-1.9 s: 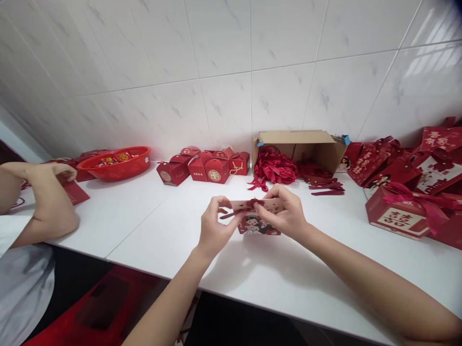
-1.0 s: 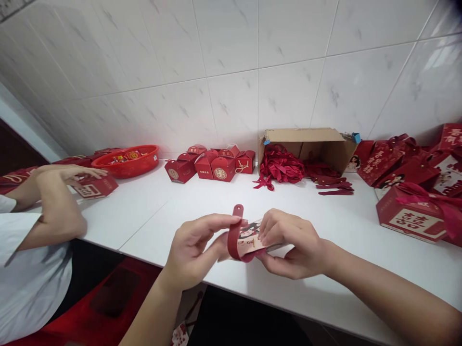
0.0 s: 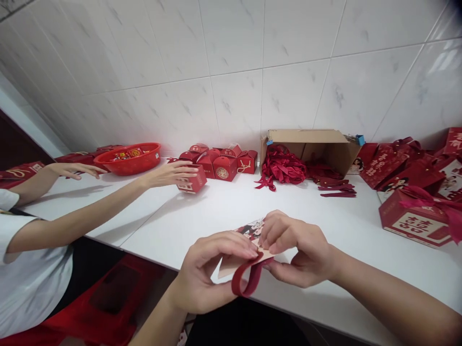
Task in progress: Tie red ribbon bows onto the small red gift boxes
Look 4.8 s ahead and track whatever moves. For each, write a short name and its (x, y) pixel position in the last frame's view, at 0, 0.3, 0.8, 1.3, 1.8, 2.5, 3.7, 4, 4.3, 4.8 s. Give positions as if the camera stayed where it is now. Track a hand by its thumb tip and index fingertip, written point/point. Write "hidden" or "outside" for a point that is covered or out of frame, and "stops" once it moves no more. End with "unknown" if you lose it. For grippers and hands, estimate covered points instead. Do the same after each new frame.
red gift box with cartoon wedding couple and strap handle: (247, 248) (247, 238) (237, 227) (240, 228) (242, 234) (251, 266) (358, 168) (377, 162) (372, 167) (375, 170)
left hand: (248, 281)/(255, 260) (239, 253)/(252, 252) (237, 252)/(251, 253) (236, 260)/(252, 262) (241, 259)/(239, 248) (242, 226)/(250, 223) (235, 235)/(232, 225) stops
right hand: (266, 260)/(273, 261) (260, 246)/(256, 240) (261, 244)/(250, 244) (265, 251)/(253, 257) (265, 253)/(255, 258) (251, 241)/(248, 232) (366, 155)/(361, 152) (399, 149)/(399, 145) (388, 160)/(402, 151) (358, 198)/(358, 188)

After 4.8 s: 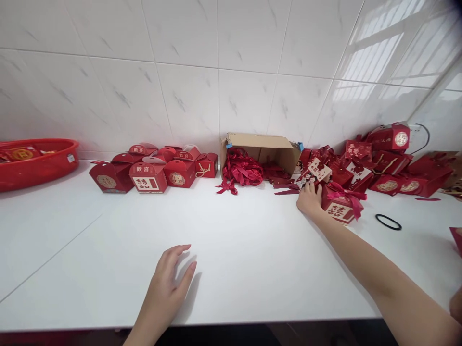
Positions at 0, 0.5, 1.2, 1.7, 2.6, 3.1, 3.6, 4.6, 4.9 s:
red gift box with cartoon wedding couple and strap handle: (314, 174) (317, 173) (324, 184) stops
small red gift box with rounded flaps and gold emblem: (180, 173) (180, 173) (180, 173) (180, 173) (180, 173) (180, 173) (186, 169) (202, 271) (204, 275)
red satin ribbon: hidden hidden (270, 169) (248, 226) (260, 237) (285, 166) (304, 179) (259, 237) (256, 241)
left hand: (193, 260)/(192, 249) (193, 260)/(192, 250) (191, 262)/(191, 251) (197, 275)/(195, 245) (131, 307)/(120, 344) (167, 240)/(164, 248) (196, 173)/(181, 165) (178, 303)/(191, 267) (196, 279)/(201, 251)
right hand: (302, 196)/(302, 187) (304, 192)/(306, 185) (268, 158)/(266, 161) (225, 234)/(221, 230) (339, 186)/(331, 205) (355, 146)/(337, 130) (302, 137)/(301, 131) (239, 225)/(235, 223) (239, 231)/(234, 231)

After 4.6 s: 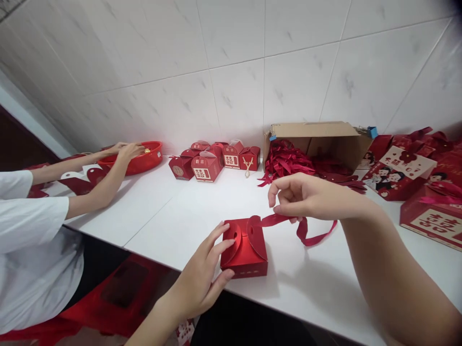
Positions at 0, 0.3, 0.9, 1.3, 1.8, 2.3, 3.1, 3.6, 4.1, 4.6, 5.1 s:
small red gift box with rounded flaps and gold emblem: (244, 248) (245, 251) (248, 252) (249, 252) (247, 253) (248, 253) (251, 259) (249, 255) (249, 255) (247, 260) (250, 262)
red satin ribbon: (302, 229) (297, 232) (295, 235) (293, 238) (290, 238) (288, 239) (285, 250) (274, 226) (269, 247) (265, 260) (268, 263)
left hand: (225, 266)/(235, 242) (238, 253)/(243, 231) (245, 243)/(250, 234) (243, 236)/(248, 235) (243, 238)/(249, 236) (242, 238)/(248, 239) (230, 229)/(237, 233) (232, 237)/(228, 215) (228, 233)/(231, 215) (207, 236)/(217, 218) (209, 238)/(221, 222)
right hand: (279, 214)/(275, 211) (279, 220)/(274, 218) (277, 222)/(272, 222) (267, 225)/(267, 225) (263, 226)/(260, 222) (264, 227)/(261, 223) (245, 235)/(242, 235) (309, 166)/(305, 170) unknown

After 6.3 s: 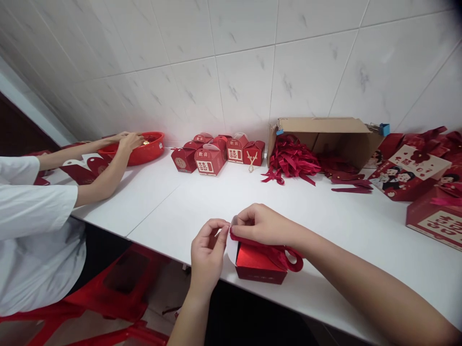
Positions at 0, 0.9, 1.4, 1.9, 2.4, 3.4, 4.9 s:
red satin ribbon: (278, 255) (252, 231) (257, 236) (259, 235) (260, 231) (260, 236) (254, 256)
left hand: (228, 227)/(229, 229) (190, 224)/(192, 223) (240, 229)/(230, 247) (230, 233)/(223, 236) (228, 244)/(230, 227) (188, 201)/(187, 206) (228, 134)/(225, 140)
right hand: (236, 231)/(248, 240) (293, 218)/(294, 218) (279, 229)/(287, 242) (299, 234)/(306, 241) (299, 243)/(288, 252) (369, 206)/(363, 200) (303, 134)/(296, 121)

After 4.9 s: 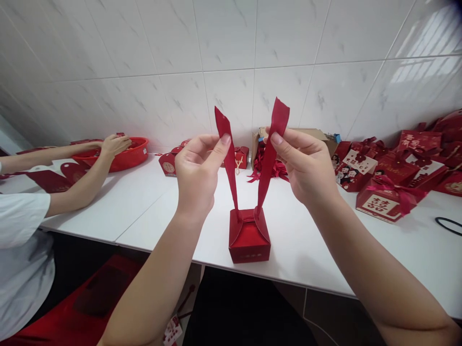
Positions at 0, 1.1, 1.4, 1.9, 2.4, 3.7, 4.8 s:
red satin ribbon: (248, 215) (249, 196) (253, 193) (251, 222) stops
left hand: (230, 136)/(226, 141) (249, 171)/(248, 163) (256, 175)/(255, 165) (182, 223)/(184, 219) (230, 224)/(229, 219) (243, 224)/(232, 213) (236, 216)/(232, 209)
right hand: (273, 137)/(270, 130) (266, 175)/(251, 185) (269, 175)/(259, 174) (327, 216)/(327, 221) (272, 227)/(267, 206) (280, 213)/(291, 227) (259, 215)/(257, 221)

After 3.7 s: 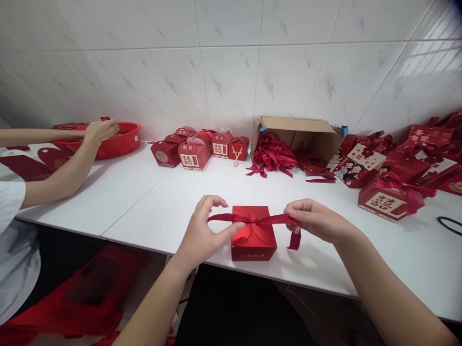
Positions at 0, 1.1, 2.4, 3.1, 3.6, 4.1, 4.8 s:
small red gift box with rounded flaps and gold emblem: (253, 234) (253, 234) (247, 242) (245, 240) (247, 234) (244, 240) (242, 243)
red satin ribbon: (253, 219) (252, 218) (245, 216) (244, 216) (245, 213) (247, 217) (246, 228)
left hand: (242, 223)/(229, 210) (234, 214)/(229, 205) (240, 221)/(238, 226) (240, 219)/(233, 225) (241, 213)/(235, 215) (241, 220)/(245, 218) (239, 222)/(247, 221)
right hand: (284, 212)/(295, 228) (260, 214)/(257, 220) (249, 218)/(254, 215) (251, 222)/(245, 223) (249, 218)/(243, 227) (258, 223)/(248, 224) (250, 214)/(248, 216)

